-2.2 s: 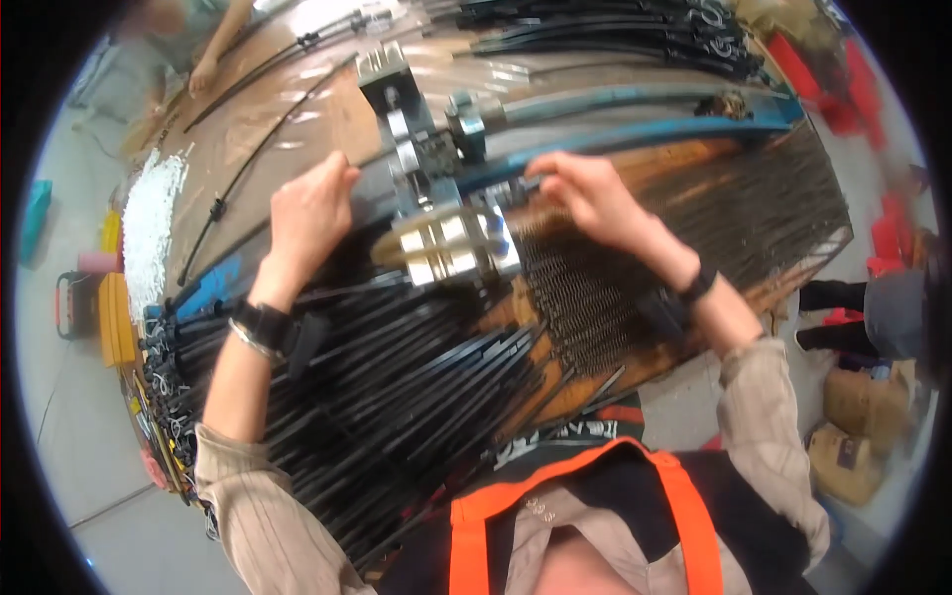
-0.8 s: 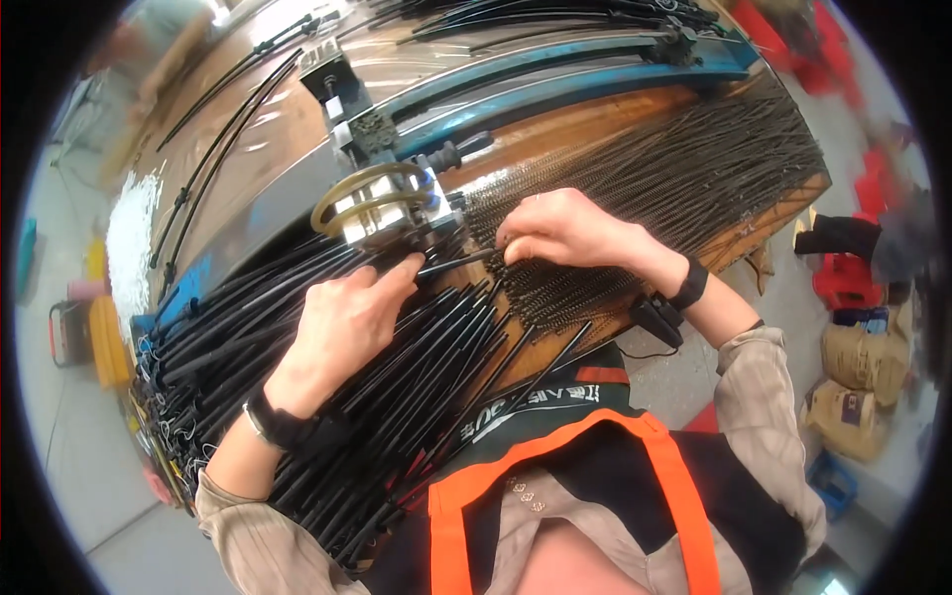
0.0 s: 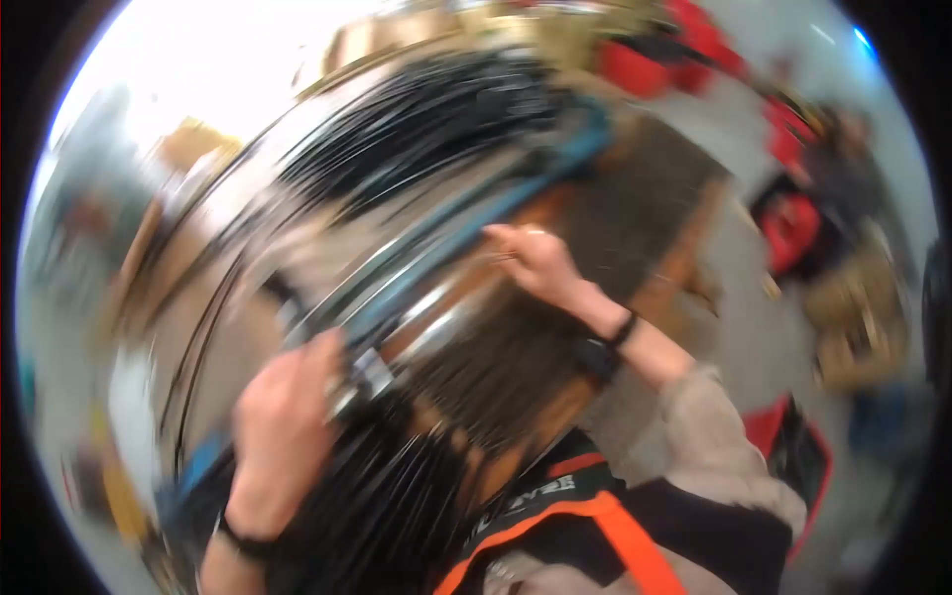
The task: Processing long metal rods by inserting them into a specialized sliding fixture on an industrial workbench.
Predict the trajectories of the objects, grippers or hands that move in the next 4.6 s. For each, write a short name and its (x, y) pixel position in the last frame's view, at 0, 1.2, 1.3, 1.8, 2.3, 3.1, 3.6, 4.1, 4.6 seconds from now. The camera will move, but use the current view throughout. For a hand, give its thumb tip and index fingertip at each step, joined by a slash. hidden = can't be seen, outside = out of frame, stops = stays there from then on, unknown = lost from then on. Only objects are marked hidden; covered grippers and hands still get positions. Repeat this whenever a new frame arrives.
long black rod with collar: (290, 394) (327, 312) (335, 325) (324, 334) (261, 377) (183, 435) (228, 403) (233, 399) (242, 390)
long thin coil spring: (498, 250) (475, 253) (453, 275) (445, 280) hidden hidden hidden hidden hidden
left hand: (321, 376)/(335, 330) (301, 346)/(322, 313) (297, 353)/(317, 317) (295, 363)/(307, 329) unknown
right hand: (499, 263)/(492, 234) (443, 299)/(437, 282) (441, 303)/(438, 287) (432, 309)/(428, 285) (408, 272)/(406, 267) (282, 335)/(288, 328) (496, 164)/(498, 164) (498, 172)/(506, 166) (451, 282)/(434, 270)

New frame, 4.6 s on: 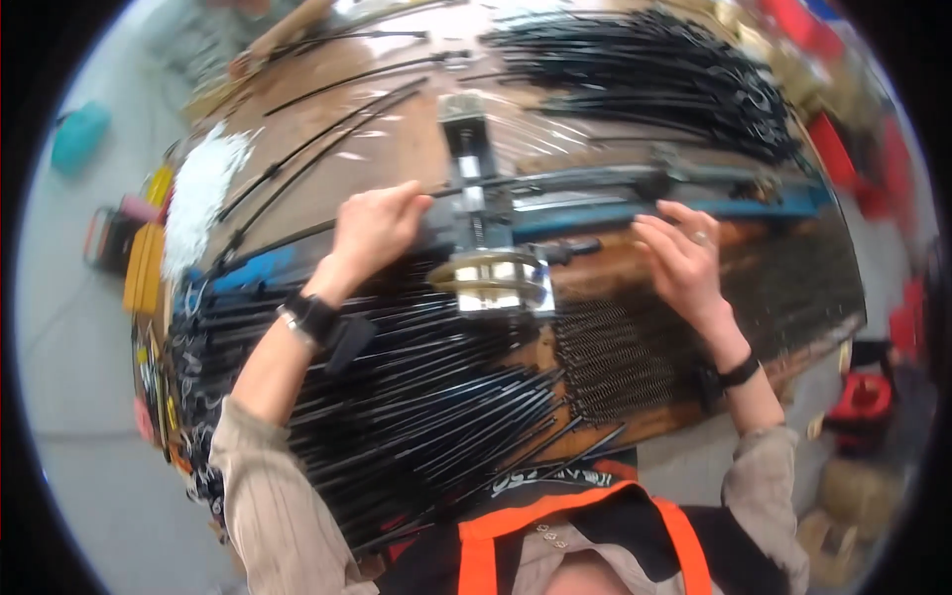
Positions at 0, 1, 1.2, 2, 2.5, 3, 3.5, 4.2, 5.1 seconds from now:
long black rod with collar: (357, 216) (337, 174) (341, 117) stops
long black rod with collar: hidden hidden (362, 295) (350, 295) (428, 306) (520, 318) (550, 289) (566, 202) (443, 207)
long thin coil spring: hidden hidden (649, 292) (674, 325) (672, 291) (688, 300) (711, 287) (707, 241) (683, 233)
left hand: (427, 201)/(413, 206) (366, 188)/(368, 183) (408, 290)/(412, 283) (380, 309)/(398, 290) (388, 331)/(403, 312) (446, 350)/(466, 322) (498, 295)/(521, 280) (571, 201)/(614, 186) (411, 218)/(457, 182)
right hand: (648, 242)/(644, 221) (585, 324)/(588, 293) (580, 321)/(591, 303) (557, 339)/(560, 327) (557, 352)/(564, 338) (594, 330)/(585, 323) (615, 309)/(618, 271) (702, 250)/(715, 219) (673, 244)/(674, 230)

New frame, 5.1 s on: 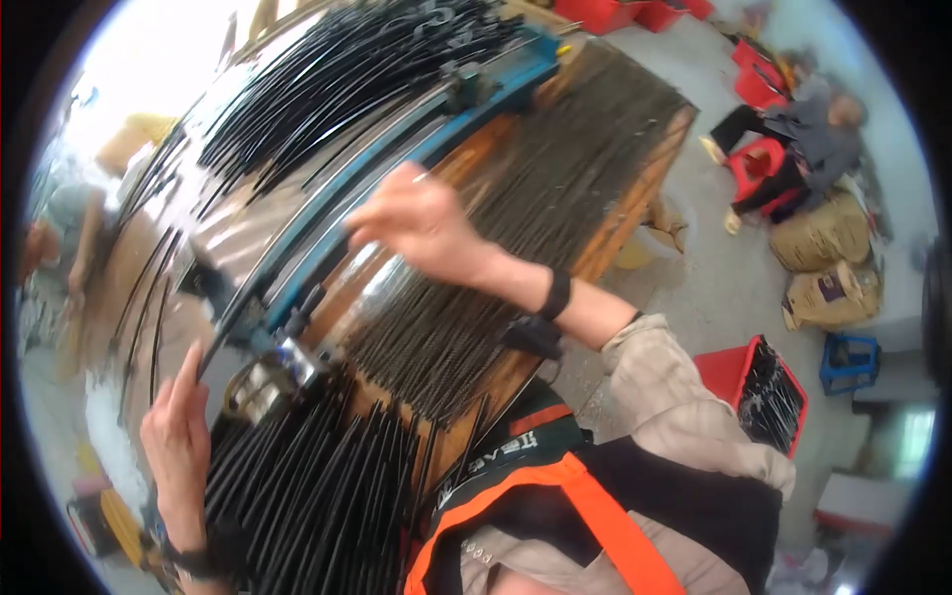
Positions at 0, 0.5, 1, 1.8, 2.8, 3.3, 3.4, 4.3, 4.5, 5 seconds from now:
long black rod with collar: (201, 369) (245, 371) (123, 399) (138, 484) (176, 428) (182, 407) (184, 402) (166, 398) (182, 359) (166, 393)
long thin coil spring: (357, 223) (331, 289) hidden hidden hidden hidden hidden hidden hidden hidden
left hand: (192, 392)/(193, 346) (222, 396)/(224, 360) (133, 429)/(116, 401) (145, 491)/(130, 477) (210, 355)/(210, 360) (207, 360)/(206, 364) (206, 356)/(206, 361) (158, 403)/(154, 389) (178, 376)/(171, 354) (283, 445)/(272, 442)
right hand: (355, 241)/(348, 229) (315, 316)/(314, 287) (351, 240)/(343, 232) (187, 344)/(185, 335) (400, 119)/(404, 116) (349, 232)/(317, 226) (353, 254)/(325, 245) (366, 389)/(353, 354) (381, 341)/(369, 318) (357, 351)/(352, 334)

